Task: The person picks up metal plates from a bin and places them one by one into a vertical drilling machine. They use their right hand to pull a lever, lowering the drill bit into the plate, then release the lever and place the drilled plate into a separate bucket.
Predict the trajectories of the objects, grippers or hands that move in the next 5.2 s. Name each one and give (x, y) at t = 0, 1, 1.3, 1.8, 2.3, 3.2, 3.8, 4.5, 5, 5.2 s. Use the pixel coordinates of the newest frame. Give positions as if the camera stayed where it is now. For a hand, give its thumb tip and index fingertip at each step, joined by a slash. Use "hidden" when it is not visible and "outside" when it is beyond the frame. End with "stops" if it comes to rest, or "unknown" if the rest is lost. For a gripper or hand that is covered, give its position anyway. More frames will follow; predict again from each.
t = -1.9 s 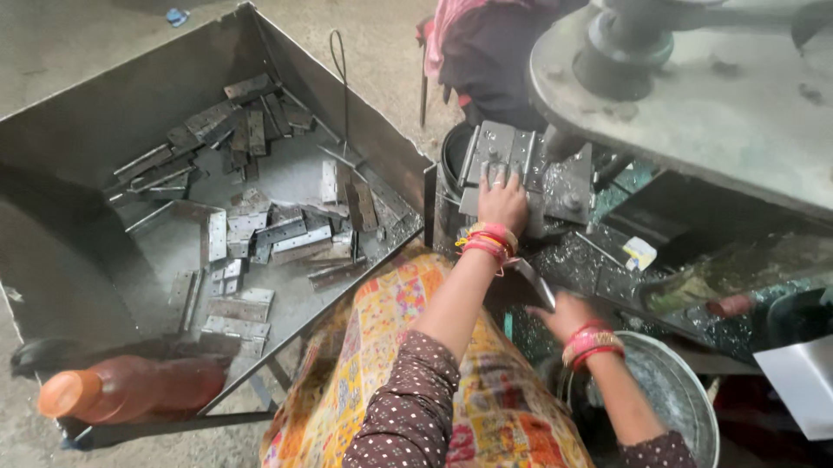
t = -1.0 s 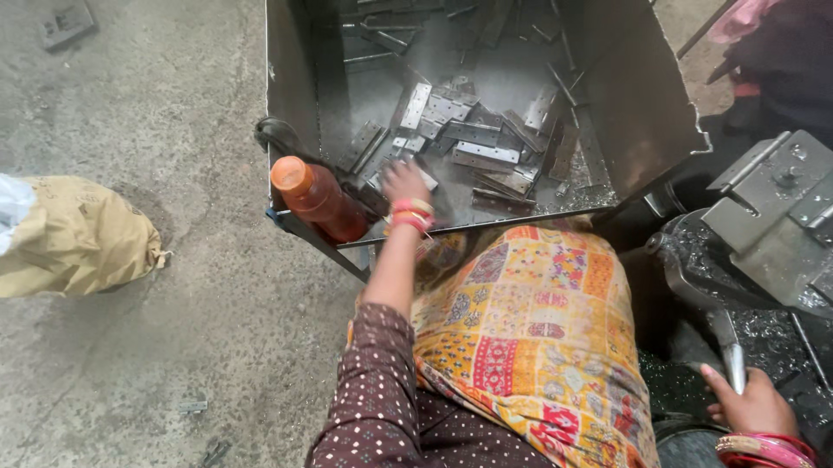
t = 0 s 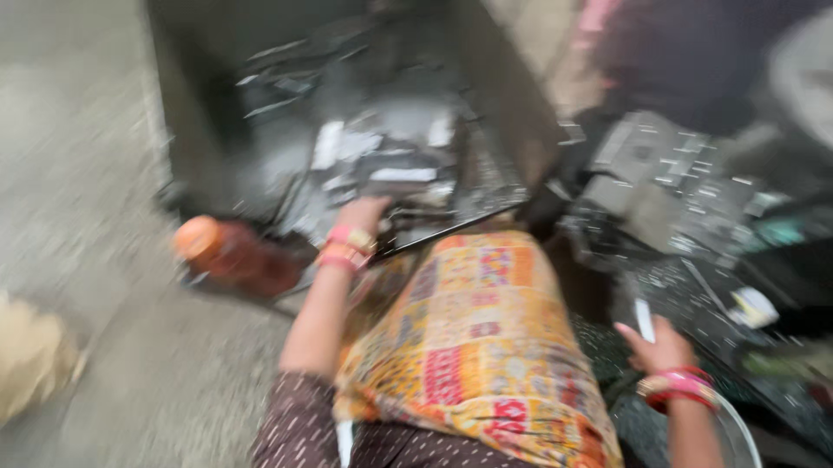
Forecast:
metal drill lever: (642, 312) (599, 311) (597, 308) (590, 315) (587, 320) (602, 308) (631, 307) (632, 310) (627, 312) (594, 317)
steel hinge plate: (377, 208) (649, 216) (649, 208) (649, 214) (645, 200) (662, 164) (657, 230) (635, 203) (653, 213) (649, 209)
left hand: (380, 215)/(390, 200) (610, 245)/(613, 229) (612, 245)/(616, 229) (613, 243)/(615, 233) (616, 237)/(617, 219) (630, 200)/(628, 194) (618, 267)/(623, 246) (641, 236)/(644, 209) (645, 245)/(629, 215) (631, 236)/(626, 210)
right hand: (619, 327)/(642, 331) (586, 332)/(609, 334) (582, 332)/(608, 330) (574, 347)/(594, 350) (579, 346)/(598, 347) (586, 335)/(609, 340) (654, 298)/(684, 297) (666, 303)/(691, 301) (648, 309)/(668, 307) (583, 339)/(620, 329)

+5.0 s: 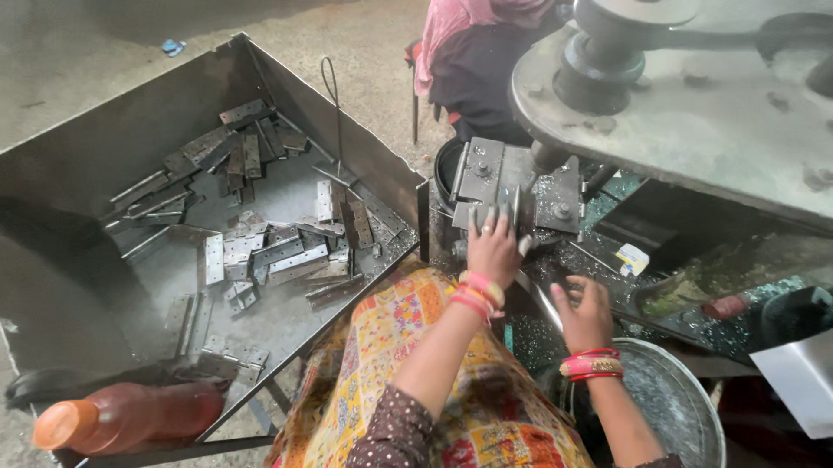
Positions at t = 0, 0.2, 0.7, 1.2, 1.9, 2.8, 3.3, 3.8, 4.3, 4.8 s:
metal drill lever: (541, 300) (525, 313) (529, 306) (530, 302) (532, 308) (553, 277) (543, 296) (537, 299) (531, 315) (538, 308)
steel hinge plate: (513, 213) (512, 210) (511, 195) (515, 178) (508, 165) (519, 159) stops
steel hinge plate: (234, 359) (234, 359) (234, 359) (234, 359) (234, 359) (230, 323) (281, 303) (515, 220) (516, 204) (510, 197)
left hand: (528, 239)/(508, 217) (516, 235)/(505, 214) (513, 219)/(505, 199) (521, 212)/(513, 199) (507, 208)/(509, 203) (240, 307)/(226, 301) (301, 295)/(308, 285) (516, 253)/(521, 232) (512, 247)/(510, 235) (517, 227)/(507, 206)
right hand: (555, 291)/(572, 283) (522, 337)/(550, 315) (526, 334)/(544, 326) (525, 332)/(546, 334) (529, 345)/(548, 342) (555, 292)/(581, 283) (539, 312)/(558, 298) (534, 315)/(551, 303) (531, 340)/(550, 332) (535, 337)/(553, 335)

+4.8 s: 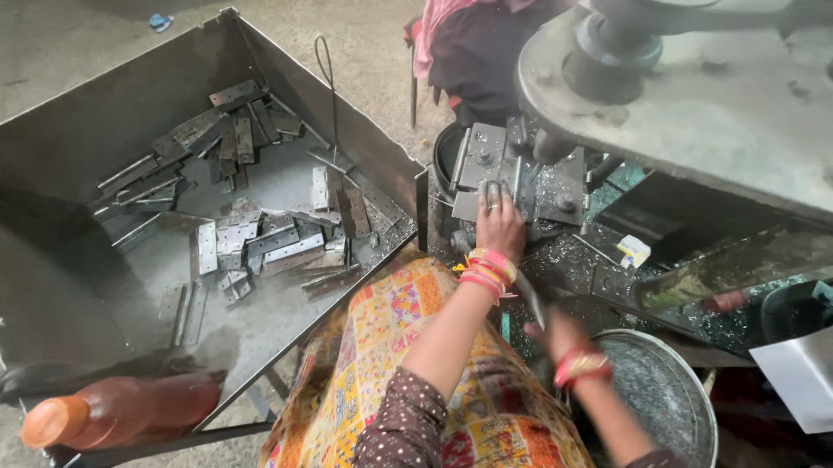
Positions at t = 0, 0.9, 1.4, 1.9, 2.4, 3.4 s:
metal drill lever: (532, 298) (534, 280) (529, 283) (537, 293) (541, 291) (533, 287)
steel hinge plate: (514, 189) (516, 159) (517, 179) (521, 243) (511, 203) (516, 192)
left hand: (515, 216)/(505, 195) (514, 200)/(513, 190) (517, 214)/(513, 205) (519, 253)/(516, 248) (506, 218)/(477, 195) (513, 219)/(505, 201)
right hand: (529, 326)/(547, 324) (530, 315)/(555, 310) (534, 300)/(559, 293) (565, 273)/(581, 266) (569, 274)/(582, 267) (526, 314)/(549, 305)

